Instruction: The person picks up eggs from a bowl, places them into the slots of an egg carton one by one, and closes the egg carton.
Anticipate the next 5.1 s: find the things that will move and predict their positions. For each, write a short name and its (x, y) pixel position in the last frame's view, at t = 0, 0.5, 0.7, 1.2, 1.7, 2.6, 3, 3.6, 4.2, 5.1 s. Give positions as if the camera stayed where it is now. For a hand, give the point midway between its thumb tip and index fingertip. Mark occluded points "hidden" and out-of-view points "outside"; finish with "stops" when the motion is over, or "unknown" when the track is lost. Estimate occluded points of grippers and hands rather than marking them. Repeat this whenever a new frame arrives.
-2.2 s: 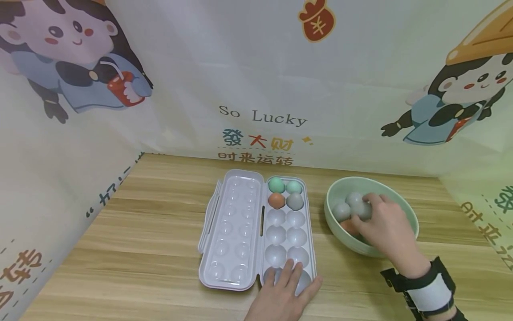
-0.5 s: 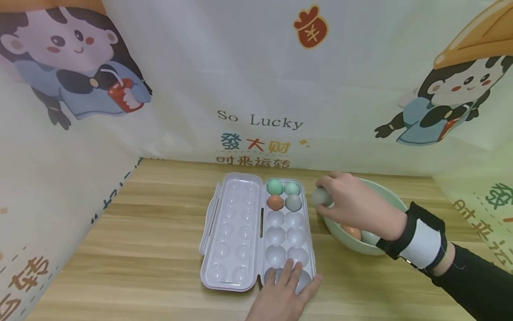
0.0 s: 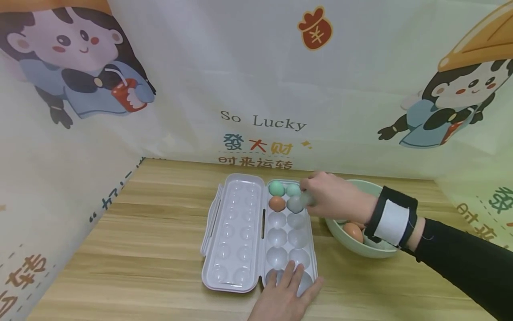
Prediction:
gray egg: (306, 198) (292, 204) (286, 207) (278, 215) stops
right hand: (298, 199) (285, 203) (279, 206) (272, 213) (269, 214) (268, 215) (269, 213) (281, 201) (319, 189) (355, 219)

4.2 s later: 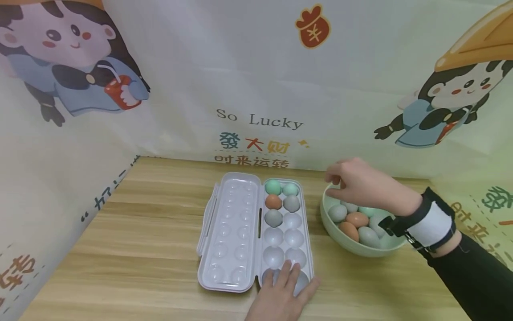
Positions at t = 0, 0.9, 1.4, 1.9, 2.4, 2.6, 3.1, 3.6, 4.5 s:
gray egg: (369, 236) (369, 236) (366, 235) (364, 235) (361, 234) (360, 233) (360, 231) stops
right hand: (316, 188) (351, 219) (352, 228) (351, 230) (347, 229) (344, 227) (341, 223) (341, 222) (345, 223)

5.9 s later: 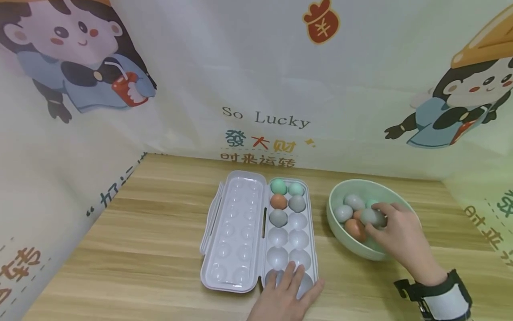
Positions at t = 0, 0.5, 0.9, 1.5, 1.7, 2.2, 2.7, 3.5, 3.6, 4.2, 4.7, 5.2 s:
gray egg: (372, 218) (366, 214) (345, 211) (315, 205) (307, 208) (303, 208) (298, 218) stops
right hand: (356, 211) (352, 209) (331, 206) (305, 204) (300, 207) (296, 204) (290, 209) (289, 214) (289, 214) (291, 213) (326, 211) (353, 217)

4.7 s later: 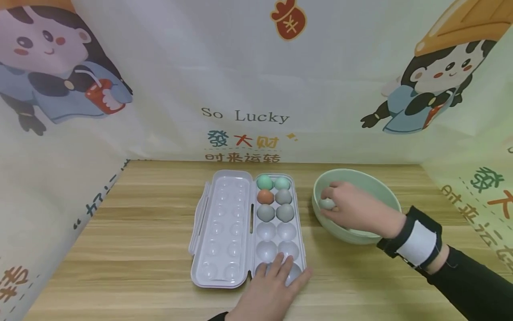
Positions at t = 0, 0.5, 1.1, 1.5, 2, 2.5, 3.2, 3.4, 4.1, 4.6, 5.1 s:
left hand: (298, 282) (276, 254) (255, 249) stops
right hand: (310, 203) (336, 207) (345, 208) (347, 207) (355, 210) (351, 212) stops

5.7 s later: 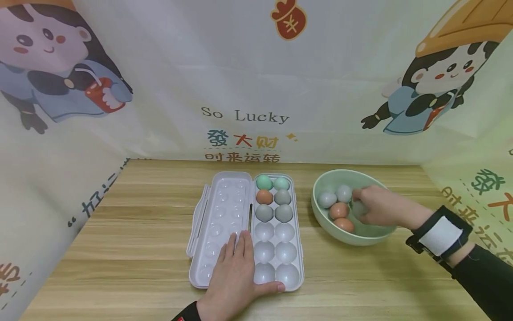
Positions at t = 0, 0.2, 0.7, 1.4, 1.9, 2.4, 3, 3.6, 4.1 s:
gray egg: (359, 209) (355, 203) (342, 197) (297, 201) (273, 215) (270, 223) (264, 229) stops
right hand: (343, 207) (339, 201) (324, 196) (284, 199) (265, 214) (259, 220) (257, 226) (259, 225) (265, 219)

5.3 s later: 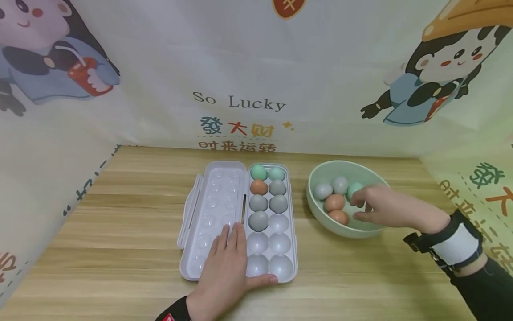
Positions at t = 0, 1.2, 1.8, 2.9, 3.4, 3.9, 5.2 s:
brown egg: (337, 218) (338, 217) (342, 216) (347, 218) (344, 217) (347, 215) (353, 198)
right hand: (338, 211) (330, 211) (325, 216) (331, 219) (328, 217) (329, 215) (331, 198)

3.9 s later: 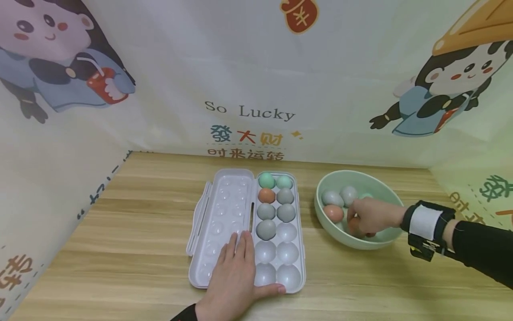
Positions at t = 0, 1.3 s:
brown egg: (355, 225) (361, 208)
right hand: (337, 224) (340, 207)

